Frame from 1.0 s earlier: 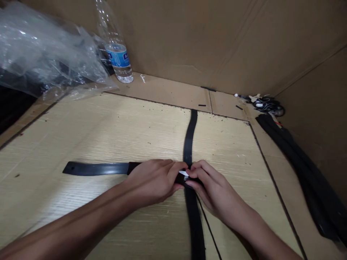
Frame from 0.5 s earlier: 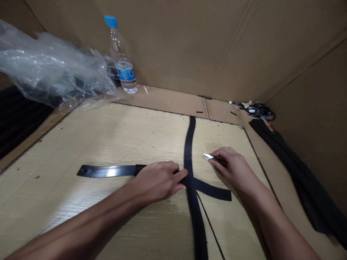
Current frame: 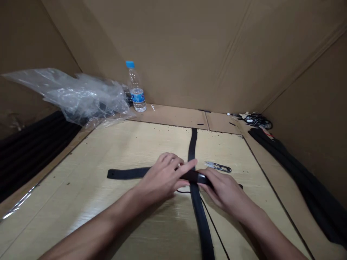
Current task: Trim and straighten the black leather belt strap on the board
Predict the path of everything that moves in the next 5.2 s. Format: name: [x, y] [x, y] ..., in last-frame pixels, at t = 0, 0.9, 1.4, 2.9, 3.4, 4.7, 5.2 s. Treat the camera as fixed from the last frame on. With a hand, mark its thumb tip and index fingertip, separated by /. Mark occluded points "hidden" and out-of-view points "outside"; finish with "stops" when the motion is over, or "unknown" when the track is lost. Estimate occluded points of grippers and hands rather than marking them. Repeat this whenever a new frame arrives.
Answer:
black belt strap with dark brown sleeve: [176, 173] [187, 162] [189, 164] [188, 171] [189, 178] [193, 184] [193, 183]
left hand: [188, 184]/[194, 162] [172, 165]/[173, 158] [174, 159]/[175, 164] [178, 171]/[175, 177] [181, 183]/[184, 177] [183, 184]/[191, 175] [186, 187]/[191, 177]
right hand: [201, 182]/[196, 175] [213, 172]/[208, 165] [215, 172]/[208, 164] [212, 176]/[205, 168] [204, 186]/[201, 179] [198, 179]/[197, 191] [198, 180]/[197, 193]

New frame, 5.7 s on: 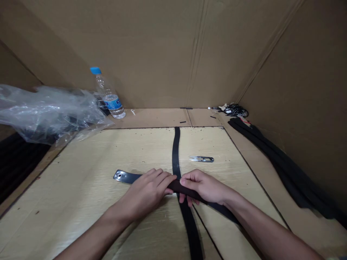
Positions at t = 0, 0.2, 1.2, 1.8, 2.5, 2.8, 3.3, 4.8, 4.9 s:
black belt strap with dark brown sleeve: [176, 186] [175, 186] [175, 183] [176, 185] [177, 178] [180, 179] [180, 182] [174, 171] [174, 172]
left hand: [171, 191]/[176, 179] [173, 189]/[176, 180] [167, 189]/[167, 186] [169, 190]/[169, 186] [164, 183]/[167, 176] [165, 185]/[168, 180] [165, 187]/[168, 185] [160, 176]/[162, 169] [161, 176]/[162, 169]
right hand: [177, 180]/[177, 194] [176, 181]/[178, 196] [184, 179]/[196, 194] [184, 181]/[196, 194] [188, 186]/[192, 181] [194, 181]/[194, 177] [195, 181]/[192, 180] [199, 174]/[198, 171] [198, 175]/[198, 171]

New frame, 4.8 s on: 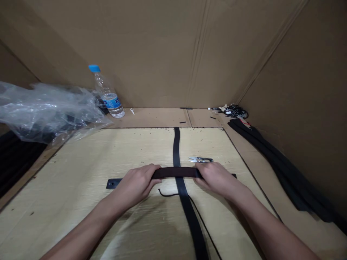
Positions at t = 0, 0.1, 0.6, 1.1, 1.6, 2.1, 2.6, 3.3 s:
black belt strap with dark brown sleeve: [173, 172] [173, 173] [174, 176] [175, 177] [175, 170] [172, 168] [171, 169] [171, 164]
left hand: [159, 177]/[161, 170] [160, 177]/[161, 169] [162, 183]/[164, 175] [161, 184]/[165, 176] [161, 179]/[155, 171] [157, 176]/[156, 171] [157, 178]/[156, 175] [156, 170]/[150, 166]
right hand: [198, 175]/[197, 172] [197, 176]/[197, 172] [199, 174]/[197, 175] [197, 175]/[195, 175] [196, 174]/[197, 168] [193, 171]/[189, 163] [190, 172]/[188, 165] [194, 168]/[191, 162]

